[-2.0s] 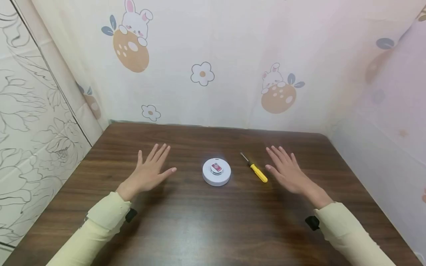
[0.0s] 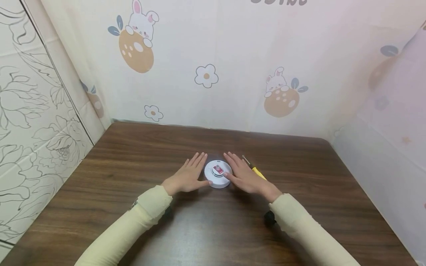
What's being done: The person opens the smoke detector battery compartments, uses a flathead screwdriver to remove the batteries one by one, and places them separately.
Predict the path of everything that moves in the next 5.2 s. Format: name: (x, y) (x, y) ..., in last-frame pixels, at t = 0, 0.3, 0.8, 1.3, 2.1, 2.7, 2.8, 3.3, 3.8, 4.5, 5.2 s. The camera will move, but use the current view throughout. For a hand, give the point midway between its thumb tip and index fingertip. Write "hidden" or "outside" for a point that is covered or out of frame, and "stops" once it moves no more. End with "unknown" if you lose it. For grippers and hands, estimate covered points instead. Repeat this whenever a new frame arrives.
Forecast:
white round smoke detector: (218, 174) (218, 174) (218, 174) (219, 173) (219, 171) (218, 164) (218, 164) (220, 166) (219, 168) (219, 171) (218, 176)
right hand: (230, 165) (228, 168) (229, 174) (230, 173) (232, 167) (233, 165) (234, 165) (238, 164) (238, 165) (239, 168) (237, 174)

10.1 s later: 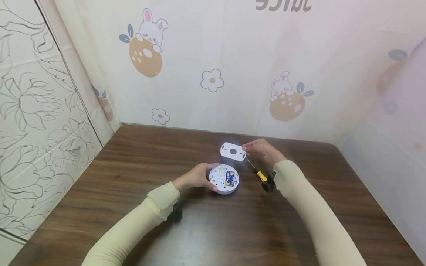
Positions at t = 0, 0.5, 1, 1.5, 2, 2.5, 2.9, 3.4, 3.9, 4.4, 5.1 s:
right hand: (249, 149) (254, 146) (255, 147) (254, 150) (253, 151) (252, 152) (256, 152) (258, 159) (264, 171) (267, 180) (268, 177)

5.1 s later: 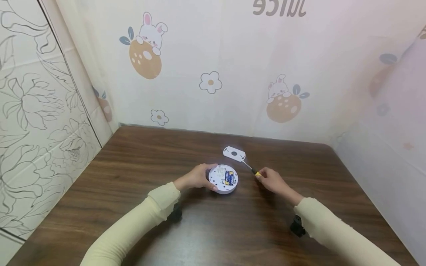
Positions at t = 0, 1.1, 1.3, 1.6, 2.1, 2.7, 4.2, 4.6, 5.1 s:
yellow-handled screwdriver: (258, 174) (254, 176) (254, 176) (256, 176) (254, 174) (251, 169) (245, 162) (250, 166) (253, 170)
blue and yellow battery: (232, 178) (231, 175) (230, 174) (227, 171) stops
left hand: (224, 177) (223, 177) (220, 178) (216, 177) (223, 178) (224, 176) stops
right hand: (265, 177) (261, 178) (261, 178) (263, 178) (260, 177) (258, 171) (255, 164) (257, 168) (260, 171)

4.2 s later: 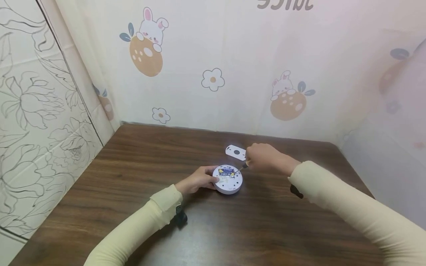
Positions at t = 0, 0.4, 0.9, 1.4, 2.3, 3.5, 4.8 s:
yellow-handled screwdriver: (248, 163) (254, 166) (256, 170) (257, 173) (257, 176) (261, 172) (263, 174)
blue and yellow battery: (227, 170) (227, 170) (227, 170) (226, 170) (226, 169) (224, 170) (224, 181)
left hand: (227, 175) (227, 175) (227, 174) (227, 174) (226, 174) (223, 176) (223, 166)
right hand: (259, 164) (260, 168) (263, 170) (263, 175) (261, 178) (267, 173) (268, 176)

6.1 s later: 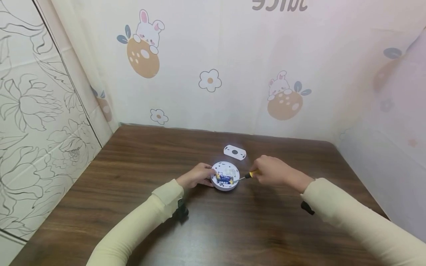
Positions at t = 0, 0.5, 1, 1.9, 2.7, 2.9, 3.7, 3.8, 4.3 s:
yellow-handled screwdriver: (252, 174) (251, 173) (250, 176) (255, 179) (255, 182) stops
right hand: (260, 177) (261, 177) (264, 181) (261, 179) (262, 183) (261, 184) stops

